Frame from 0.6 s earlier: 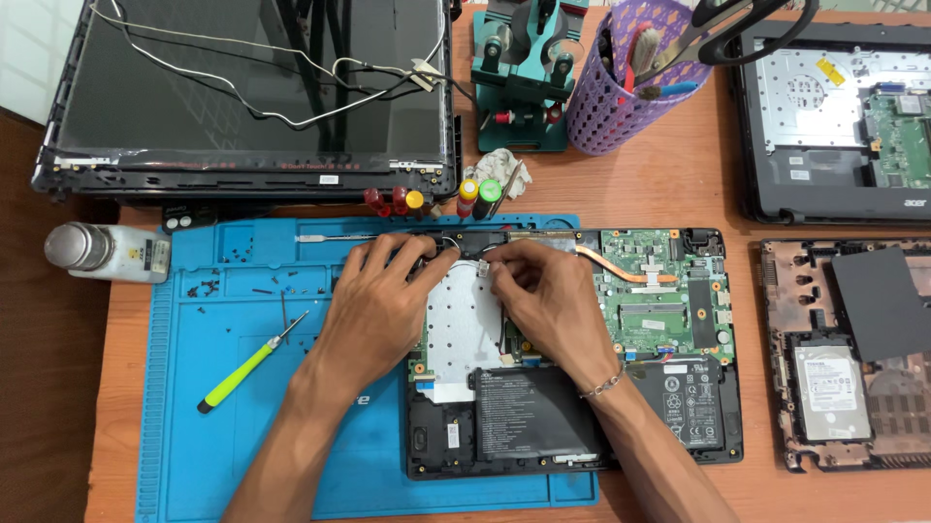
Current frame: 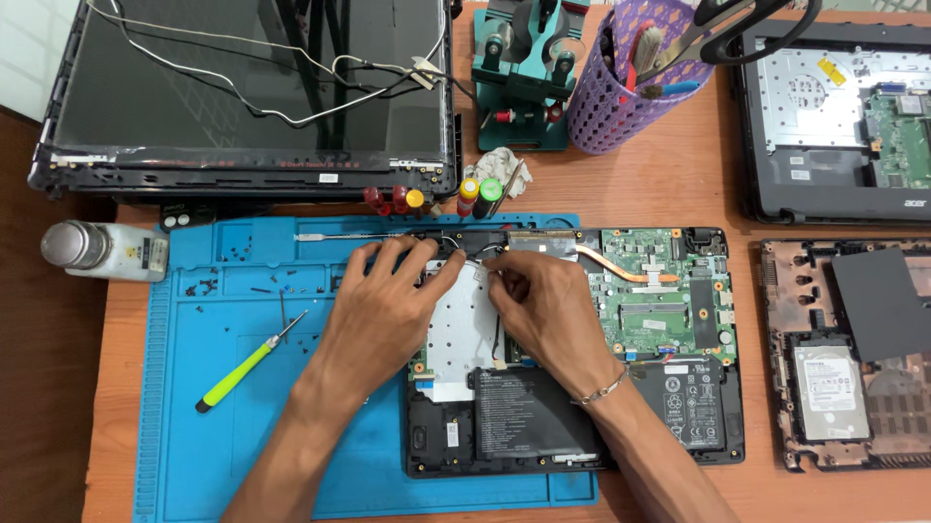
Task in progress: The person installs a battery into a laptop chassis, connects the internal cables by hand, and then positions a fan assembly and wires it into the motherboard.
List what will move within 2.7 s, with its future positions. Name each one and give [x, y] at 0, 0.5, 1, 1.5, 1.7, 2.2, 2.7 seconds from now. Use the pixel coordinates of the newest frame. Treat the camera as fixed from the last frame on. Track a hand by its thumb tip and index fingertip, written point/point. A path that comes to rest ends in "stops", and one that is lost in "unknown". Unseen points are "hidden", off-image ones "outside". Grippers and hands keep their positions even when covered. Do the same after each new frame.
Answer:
thin black and white antenna cable: [484, 269] [484, 270] [486, 255] [498, 254] [498, 253] [505, 256] [505, 263]
left hand: [421, 294]/[455, 253] [423, 293]/[458, 252] [438, 297]/[463, 256] [461, 302]/[467, 258] [463, 301]/[466, 256] [475, 294]/[472, 253] [477, 299]/[475, 249]
right hand: [494, 280]/[489, 267] [492, 289]/[484, 267] [504, 267]/[498, 249] [505, 245]/[506, 232] [503, 241]/[510, 233] [520, 254]/[519, 236] [518, 295]/[515, 269]

